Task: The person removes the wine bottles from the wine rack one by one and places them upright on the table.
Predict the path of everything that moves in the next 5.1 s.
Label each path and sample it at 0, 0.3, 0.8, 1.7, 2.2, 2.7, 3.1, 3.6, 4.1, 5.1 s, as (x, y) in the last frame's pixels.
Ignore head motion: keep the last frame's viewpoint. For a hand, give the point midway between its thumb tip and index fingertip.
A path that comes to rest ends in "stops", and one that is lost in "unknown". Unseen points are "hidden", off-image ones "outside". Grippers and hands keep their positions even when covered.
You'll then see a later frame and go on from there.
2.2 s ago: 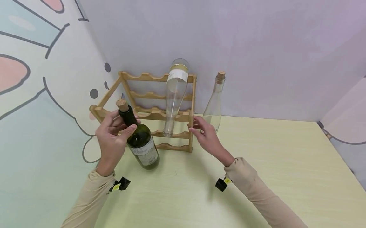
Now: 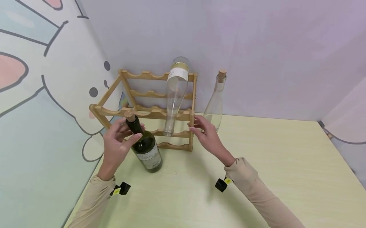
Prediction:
left hand: (136, 126) (128, 125) (103, 116) (84, 106) (93, 103) stops
right hand: (189, 123) (190, 125) (193, 126) (190, 131) (186, 132) (176, 132) (167, 131) (158, 133) (147, 135) (133, 130)

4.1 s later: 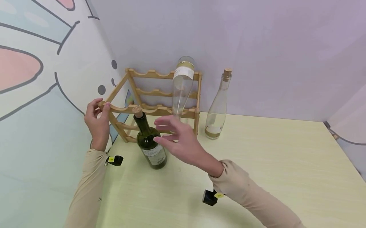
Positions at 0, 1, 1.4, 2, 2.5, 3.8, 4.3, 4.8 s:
dark green wine bottle with cork: (150, 143) (149, 142) (149, 142) (148, 145) (148, 149) (166, 153) (175, 151) (182, 150)
right hand: (153, 131) (140, 127) (139, 126) (137, 130) (137, 135) (157, 139) (167, 138) (176, 135)

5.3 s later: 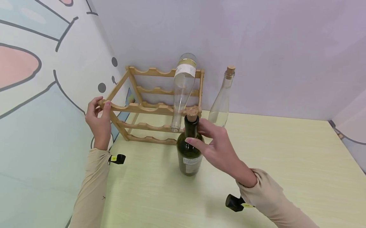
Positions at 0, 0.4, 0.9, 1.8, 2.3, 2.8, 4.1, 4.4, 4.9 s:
dark green wine bottle with cork: (190, 148) (197, 145) (206, 141) (219, 137) (224, 135) (229, 133) (242, 124) (243, 122) (244, 118)
right hand: (186, 134) (195, 130) (206, 126) (221, 122) (228, 119) (234, 117) (249, 106) (251, 103) (251, 100)

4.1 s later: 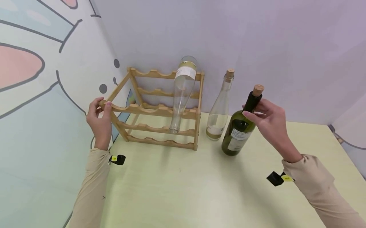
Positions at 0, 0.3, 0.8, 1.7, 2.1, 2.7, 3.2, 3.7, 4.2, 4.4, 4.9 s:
dark green wine bottle with cork: (240, 127) (242, 124) (242, 120) (242, 117) (244, 117) (244, 118) stops
left hand: (103, 99) (103, 99) (103, 99) (104, 99) (104, 99) (103, 99) (102, 99) (102, 100) (110, 97) (113, 96) (121, 96)
right hand: (247, 108) (249, 106) (250, 102) (251, 100) (254, 100) (255, 103) (257, 102) (264, 102) (257, 107) (253, 109) (241, 113)

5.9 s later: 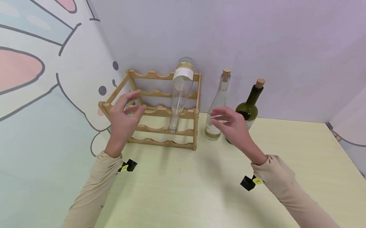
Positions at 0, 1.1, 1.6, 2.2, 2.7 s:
left hand: (140, 100) (168, 109) (176, 117) (179, 117) (180, 110)
right hand: (213, 116) (197, 116) stops

